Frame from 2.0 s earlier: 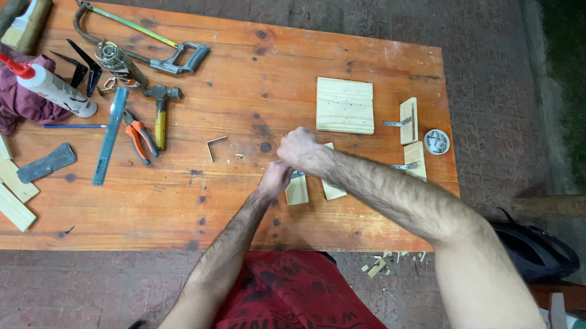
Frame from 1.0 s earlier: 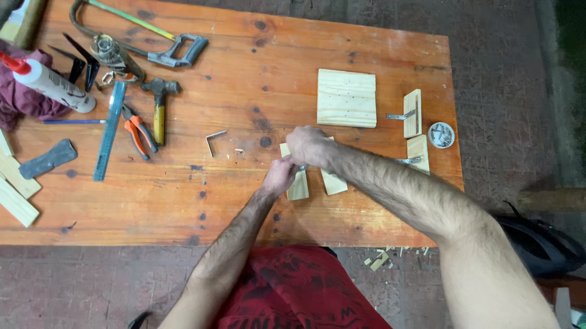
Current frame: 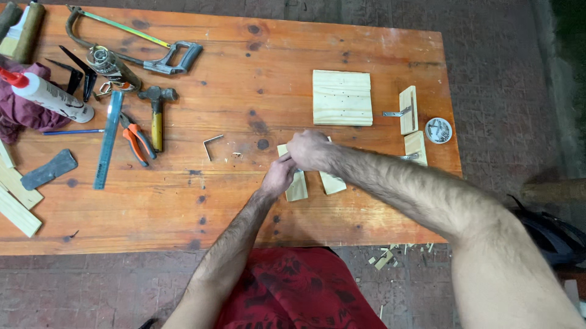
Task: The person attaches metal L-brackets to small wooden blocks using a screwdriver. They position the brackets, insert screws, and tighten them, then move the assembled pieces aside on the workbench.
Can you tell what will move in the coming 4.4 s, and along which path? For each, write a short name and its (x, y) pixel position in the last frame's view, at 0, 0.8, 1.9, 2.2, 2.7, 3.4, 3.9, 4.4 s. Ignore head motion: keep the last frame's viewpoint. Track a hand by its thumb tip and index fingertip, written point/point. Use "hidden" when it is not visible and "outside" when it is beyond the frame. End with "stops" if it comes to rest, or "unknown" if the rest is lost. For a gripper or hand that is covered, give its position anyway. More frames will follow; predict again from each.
black-handled screwdriver: hidden hidden (294, 163) hidden hidden hidden (300, 162) (311, 150)
right hand: (302, 157)/(306, 158) (299, 160)/(300, 162) (299, 154)/(305, 157) (303, 158)/(307, 163) (294, 164)/(296, 161) (298, 165)/(308, 170) (300, 157)/(307, 154) (316, 155)/(324, 159)

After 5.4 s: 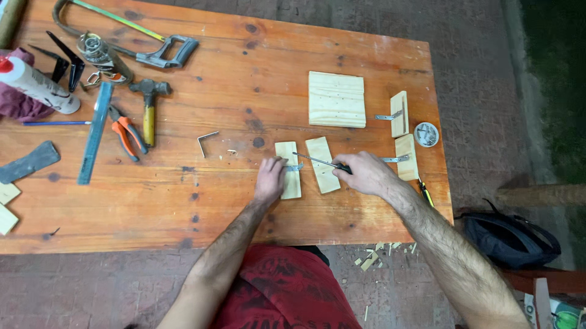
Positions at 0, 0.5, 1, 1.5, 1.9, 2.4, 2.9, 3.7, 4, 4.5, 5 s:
black-handled screwdriver: (326, 163) (322, 164) (327, 165) (321, 165) (311, 164) (345, 179) (423, 179) (501, 182) (488, 175) (453, 149) (358, 149)
small screw: hidden hidden hidden hidden hidden hidden hidden hidden hidden (435, 122) (325, 127)
left hand: (286, 169)/(288, 162) (279, 172)/(280, 165) (279, 172)/(280, 168) (279, 171)/(281, 163) (262, 162)/(263, 158) (313, 158)/(317, 156) (389, 152)/(389, 149) (414, 135)/(415, 130) (418, 135)/(418, 131) (431, 131)/(436, 127) (282, 144)/(280, 139)
right hand: (336, 173)/(333, 168) (333, 172)/(328, 167) (336, 174)/(332, 169) (330, 173)/(327, 168) (323, 172)/(318, 169) (356, 189)/(353, 186) (432, 192)/(427, 191) (511, 197)/(503, 199) (499, 189)/(491, 193) (466, 163)/(459, 162) (371, 159)/(366, 157)

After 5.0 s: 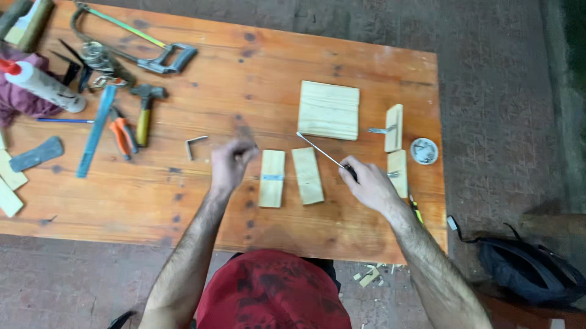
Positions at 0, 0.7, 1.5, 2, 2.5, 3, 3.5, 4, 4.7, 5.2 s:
black-handled screwdriver: (331, 159) (293, 160) (268, 169) (257, 168) (256, 169) (257, 169) (252, 170) (257, 169) (260, 167) (250, 169)
small screw: (299, 134) (262, 141) hidden hidden hidden hidden hidden hidden hidden hidden
left hand: (258, 149)/(255, 143) (262, 175)/(262, 171) (264, 176)/(263, 169) (265, 177)/(265, 171) (264, 176)/(265, 170) (263, 175)/(264, 171) (263, 176)/(263, 170) (263, 174)/(257, 167) (262, 173)/(257, 168) (265, 177)/(258, 170)
right hand: (344, 172)/(340, 168) (302, 171)/(303, 169) (284, 174)/(287, 174) (272, 167)/(274, 173) (264, 170)/(269, 168) (271, 171)/(272, 171) (269, 168)/(271, 173) (260, 170)/(266, 170) (263, 160)/(276, 169) (258, 169)/(259, 172)

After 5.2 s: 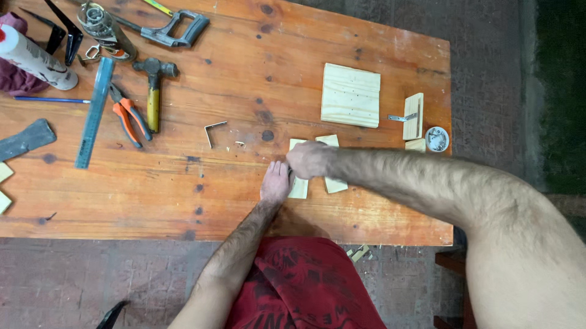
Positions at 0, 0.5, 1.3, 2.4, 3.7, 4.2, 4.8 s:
right hand: (300, 170)/(300, 173) (307, 165)/(305, 166) (311, 160)/(315, 165) (300, 167)/(305, 167) (292, 166)/(297, 164) (303, 163)/(308, 165) (305, 167)/(307, 167)

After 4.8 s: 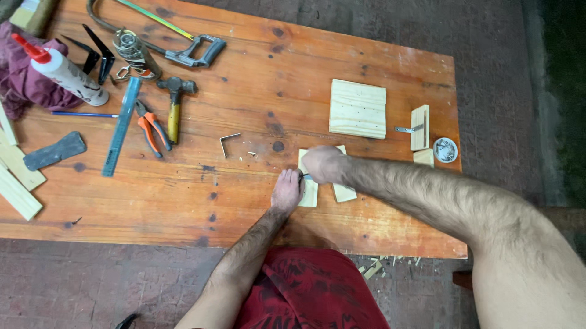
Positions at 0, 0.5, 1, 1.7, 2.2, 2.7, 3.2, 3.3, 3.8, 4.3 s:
black-handled screwdriver: (305, 175) (305, 170) (303, 173) (322, 174) (313, 176) (308, 177) (306, 178) (307, 177) (316, 174) (326, 172)
left hand: (303, 181)/(299, 175) (302, 179)/(301, 174) (303, 179)/(301, 172) (311, 182)/(310, 174) (312, 180)/(311, 175) (312, 179)/(311, 175) (312, 179)/(311, 175) (312, 180)/(311, 176) (311, 178)/(311, 175) (304, 180)/(304, 169)
right hand: (314, 173)/(316, 174) (318, 167)/(311, 167) (308, 165)/(312, 167) (339, 165)/(337, 174) (330, 166)/(332, 171) (323, 168)/(324, 172) (307, 165)/(312, 168) (310, 163)/(314, 168) (316, 163)/(318, 167) (338, 174)/(340, 176)

